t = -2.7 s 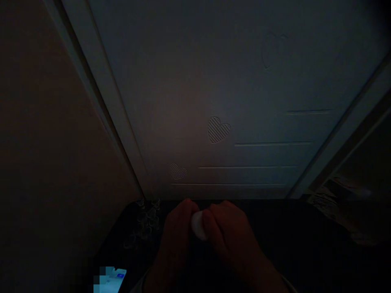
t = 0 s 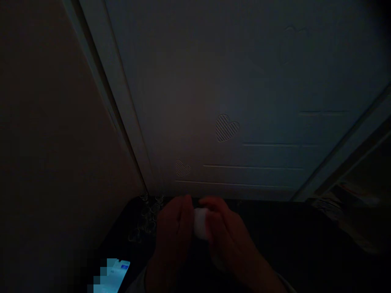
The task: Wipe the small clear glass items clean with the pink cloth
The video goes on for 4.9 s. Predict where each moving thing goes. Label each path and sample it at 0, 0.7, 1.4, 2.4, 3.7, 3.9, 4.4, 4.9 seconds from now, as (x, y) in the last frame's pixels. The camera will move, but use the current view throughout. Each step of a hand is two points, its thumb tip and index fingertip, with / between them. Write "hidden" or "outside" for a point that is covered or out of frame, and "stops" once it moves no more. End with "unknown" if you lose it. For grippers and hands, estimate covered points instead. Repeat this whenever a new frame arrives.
pink and white cloth: (205, 226) (220, 231) (224, 235) (215, 224) (236, 241) (245, 251) stops
small clear stemmed glass: hidden (203, 207) (206, 212) (200, 217) (212, 217) (212, 229) stops
left hand: (190, 199)/(189, 220) (203, 214)/(198, 194) (198, 220)/(198, 209) (196, 206)/(188, 222) (209, 231)/(201, 227) (202, 240)/(198, 235) (203, 238)/(198, 237) (202, 235)/(197, 236)
right hand: (208, 209)/(194, 210) (215, 202)/(207, 196) (208, 207)/(212, 214) (199, 214)/(206, 224) (222, 204)/(216, 205) (223, 229)/(211, 216) (217, 233)/(216, 226) (215, 229)/(211, 230)

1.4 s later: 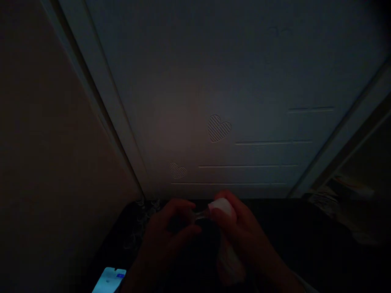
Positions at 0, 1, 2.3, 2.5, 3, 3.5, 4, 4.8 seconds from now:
pink and white cloth: (226, 240) (215, 228) (241, 248) (253, 260) (253, 261) (250, 259) (237, 243) (212, 232)
small clear stemmed glass: (204, 214) (198, 220) (211, 219) (211, 234) (214, 237) (213, 235) (210, 219) (198, 228)
left hand: (196, 224)/(195, 211) (192, 208)/(184, 228) (208, 236)/(199, 233) (200, 249)/(196, 242) (201, 246)/(196, 245) (200, 242)/(194, 243) (196, 207)/(202, 200) (182, 211)/(188, 221)
right hand: (206, 209)/(211, 216) (196, 217)/(204, 228) (222, 203)/(215, 205) (225, 234)/(210, 218) (217, 239)/(216, 230) (215, 234)/(210, 235) (218, 219)/(208, 221) (211, 230)/(194, 230)

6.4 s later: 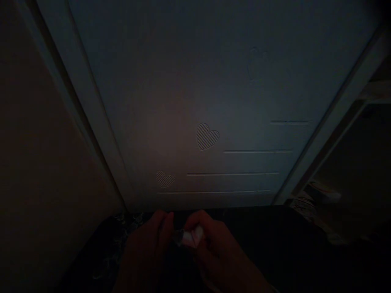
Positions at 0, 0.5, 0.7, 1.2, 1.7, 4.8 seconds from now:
pink and white cloth: (194, 238) (194, 240) (192, 246) (194, 250) (191, 252) (210, 261)
small clear stemmed glass: (180, 238) (179, 238) (176, 247) (174, 244) (171, 245) (209, 215)
left hand: (169, 217)/(172, 232) (166, 216)/(171, 236) (157, 223)/(164, 240) (165, 217)/(167, 219) (170, 228)/(159, 248) unknown
right hand: (192, 242)/(180, 237) (186, 238)/(183, 243) (175, 247)/(179, 245) (182, 248)/(177, 253) (189, 252)/(177, 248) (208, 219)/(214, 218)

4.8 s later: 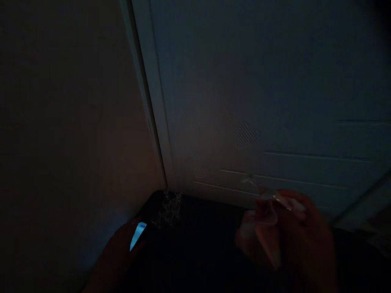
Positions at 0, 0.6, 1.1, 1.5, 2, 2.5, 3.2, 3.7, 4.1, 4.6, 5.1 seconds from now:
pink and white cloth: (265, 228) (258, 216) (262, 204) (263, 206) (259, 206) (259, 207) (252, 204) (251, 205) (254, 206) (260, 208) (263, 212)
small clear stemmed glass: (266, 192) (235, 204) (240, 190) (242, 192) (243, 194) (242, 192) (234, 193) (233, 193) (234, 195) (241, 200) (241, 202)
right hand: (267, 193)/(269, 197) (246, 204)/(243, 212) (257, 197)/(252, 200) (256, 200)/(254, 201) (255, 200)/(248, 196) (253, 201)/(249, 197) (250, 196)/(241, 196) (250, 200)/(242, 197) (252, 199)/(243, 198) (256, 199)/(247, 202) (260, 204)/(248, 204)

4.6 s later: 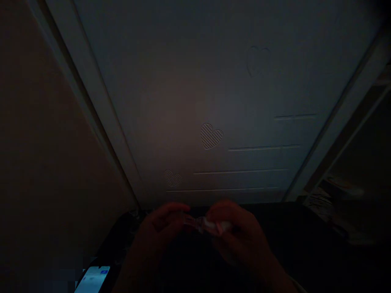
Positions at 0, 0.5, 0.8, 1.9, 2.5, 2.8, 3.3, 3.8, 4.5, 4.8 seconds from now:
pink and white cloth: (219, 230) (222, 234) (220, 232) (221, 235) (221, 235) (220, 234) (220, 232) (218, 229) (216, 244) (216, 244)
small clear stemmed glass: (200, 224) (201, 228) (201, 227) (202, 225) (202, 226) (200, 225) (206, 214) (200, 217) (202, 216) (202, 212)
left hand: (188, 218)/(189, 211) (193, 225)/(195, 215) (192, 230)/(191, 217) (196, 211)/(191, 235) (196, 216)/(190, 234) (193, 211)/(189, 232) (204, 207)/(198, 217) (198, 205)/(195, 212) (200, 204)/(199, 214) (201, 200)/(201, 204)
right hand: (215, 219)/(205, 226) (219, 222)/(207, 228) (217, 219)/(206, 226) (217, 222)/(209, 226) (215, 226)/(206, 225) (217, 225)/(203, 227) (218, 218)/(208, 215) (215, 219)/(207, 220) (207, 222)/(202, 220) (205, 218)/(205, 222)

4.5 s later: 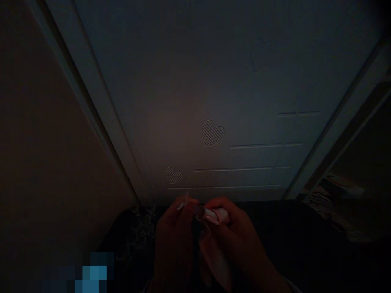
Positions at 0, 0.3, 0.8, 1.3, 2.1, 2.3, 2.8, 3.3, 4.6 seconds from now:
pink and white cloth: (214, 240) (214, 240) (216, 222) (215, 235) (219, 225) (216, 236) (219, 221) (220, 225) (215, 247)
small clear stemmed glass: (200, 212) (201, 208) (202, 206) (204, 206) (203, 207) (205, 208) (204, 204) (205, 207) (200, 213)
left hand: (198, 201)/(198, 211) (200, 197)/(200, 201) (205, 206)/(196, 200) (208, 211)/(200, 200) (209, 212)/(198, 200) (212, 213)/(200, 200) (208, 209)/(202, 199) (209, 212)/(199, 198) (204, 211)/(195, 204)
right hand: (206, 219)/(201, 217) (203, 215)/(203, 219) (214, 214)/(204, 210) (207, 214)/(206, 213) (213, 217)/(207, 211) (208, 217)/(208, 209) (213, 216)/(210, 214) (209, 216)/(211, 213) (199, 219)/(209, 219)

